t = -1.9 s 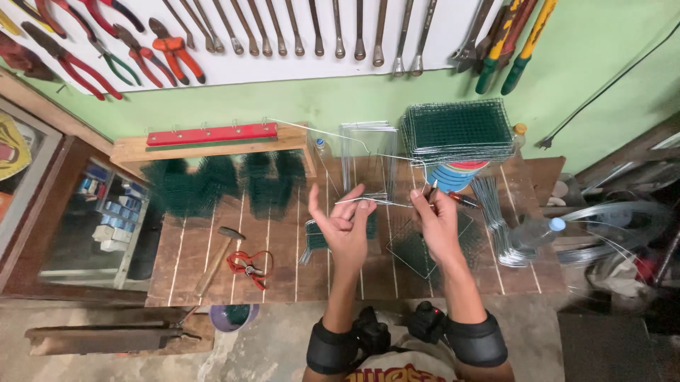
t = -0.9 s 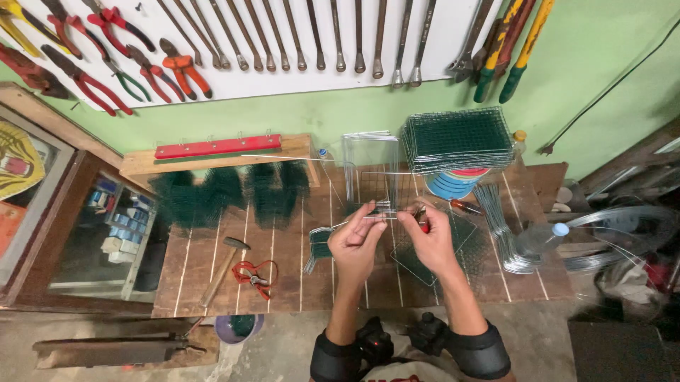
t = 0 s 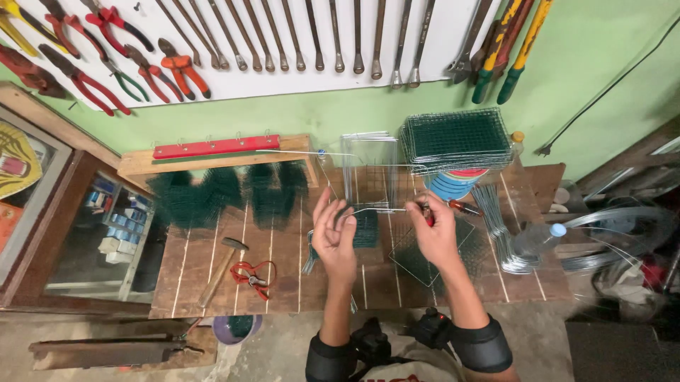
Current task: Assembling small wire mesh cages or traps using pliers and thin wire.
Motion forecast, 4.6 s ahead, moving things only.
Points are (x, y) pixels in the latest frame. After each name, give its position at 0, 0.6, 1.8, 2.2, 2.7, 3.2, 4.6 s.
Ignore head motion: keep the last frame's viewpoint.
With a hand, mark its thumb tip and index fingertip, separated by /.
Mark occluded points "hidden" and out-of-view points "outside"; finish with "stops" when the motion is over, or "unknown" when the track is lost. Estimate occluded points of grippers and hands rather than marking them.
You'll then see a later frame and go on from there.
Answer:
long bent silver wire: (416, 168) (369, 169) (370, 182) (371, 218) (381, 170) (384, 182) (396, 184)
small red-handled pliers: (427, 213) (416, 216) (394, 222) (397, 225) (408, 220) (407, 222) (409, 226)
left hand: (352, 219)/(340, 201) (374, 223)/(376, 206) (382, 219)/(381, 203) (381, 222)/(392, 209) (379, 227)/(378, 206) (387, 233)/(389, 212) (385, 238)/(387, 209)
right hand: (408, 207)/(413, 211) (400, 217)/(406, 217) (396, 224)/(393, 232) (396, 219)/(403, 243) (398, 226)/(406, 212) (397, 234)/(404, 218) (401, 245)/(407, 226)

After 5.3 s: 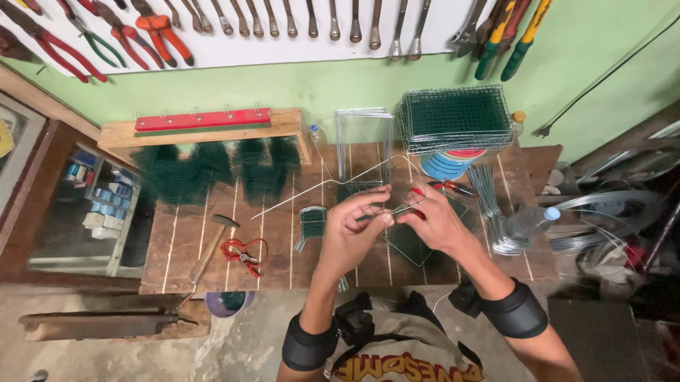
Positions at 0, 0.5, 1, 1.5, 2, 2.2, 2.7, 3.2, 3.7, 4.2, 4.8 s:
long bent silver wire: (398, 157) (388, 168) (386, 184) (384, 210) (381, 163) (377, 153) (392, 163) (399, 191) (417, 203) (421, 205) (462, 177)
small red-handled pliers: (408, 208) (406, 211) (407, 210) (406, 214) (407, 214) (424, 208) (426, 195) (425, 193) (457, 182) (488, 182) (514, 177)
left hand: (389, 219)/(390, 195) (387, 211)/(387, 195) (385, 213)/(384, 202) (387, 216)/(389, 212) (378, 206)/(372, 188) (369, 199)/(365, 177) (371, 197)/(373, 186) (386, 189)/(356, 171) (395, 171)/(374, 137) (422, 171)/(401, 131) (472, 183)/(470, 159)
right hand: (398, 223)/(405, 211) (394, 213)/(402, 209) (394, 216)/(399, 202) (394, 219)/(402, 215) (387, 217)/(400, 204) (402, 207)/(404, 198) (406, 184)/(403, 176) (409, 190)/(411, 186) (441, 181)/(446, 158) (469, 176)/(473, 190) (498, 169)/(496, 186)

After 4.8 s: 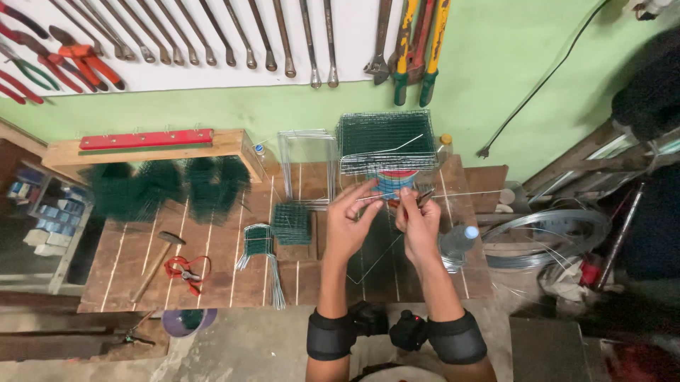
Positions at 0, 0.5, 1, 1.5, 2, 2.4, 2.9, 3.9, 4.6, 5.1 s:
long bent silver wire: (372, 198) (375, 200) (379, 202) (372, 195) (369, 198) (369, 199) (368, 201) (370, 198) (374, 212) (375, 214)
small red-handled pliers: (421, 198) (426, 207) (428, 211) (411, 220) hidden hidden hidden (385, 222) (401, 213) (403, 217)
left hand: (379, 204)/(377, 181) (386, 208)/(379, 184) (391, 203)/(384, 186) (376, 198)/(368, 180) (373, 198)/(367, 181) (372, 199)/(365, 182) (374, 200)/(366, 184) (365, 207)/(374, 197) (375, 211)/(374, 192) (379, 216)/(382, 197)
right hand: (406, 191)/(405, 207) (412, 194)/(406, 200) (417, 198)/(412, 202) (415, 201)/(398, 208) (385, 207)/(386, 213) (385, 205)/(380, 218) (385, 205)/(381, 216) (381, 207)/(385, 230) (388, 219)/(387, 199) (387, 222)/(392, 201)

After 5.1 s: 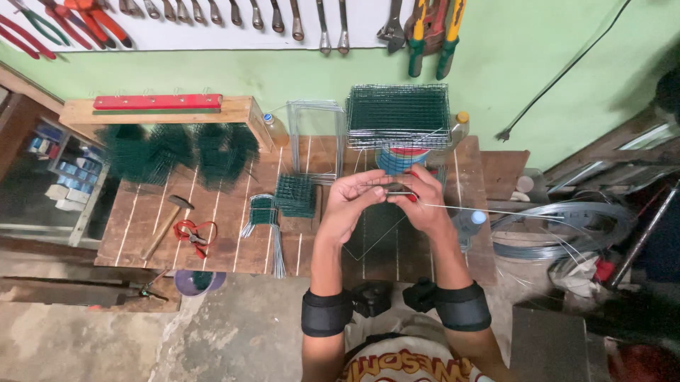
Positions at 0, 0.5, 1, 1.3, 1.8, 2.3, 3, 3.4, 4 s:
small red-handled pliers: (403, 193) (401, 189) (391, 186) (404, 188) (403, 198) (406, 203) (404, 204) (395, 196) (398, 193)
left hand: (378, 191)/(383, 171) (383, 191)/(382, 173) (376, 184)/(377, 174) (373, 185)/(370, 170) (378, 196)/(374, 189) (382, 203)/(381, 204) (383, 202)/(383, 205) (377, 199)/(384, 197) (368, 192)/(364, 172)
right hand: (386, 198)/(393, 176) (389, 194)/(389, 184) (385, 187)/(379, 193) (388, 191)/(396, 181) (383, 202)/(387, 182) (390, 212)/(392, 191) (394, 210)/(390, 198) (385, 197)/(386, 208) (382, 196)/(391, 176)

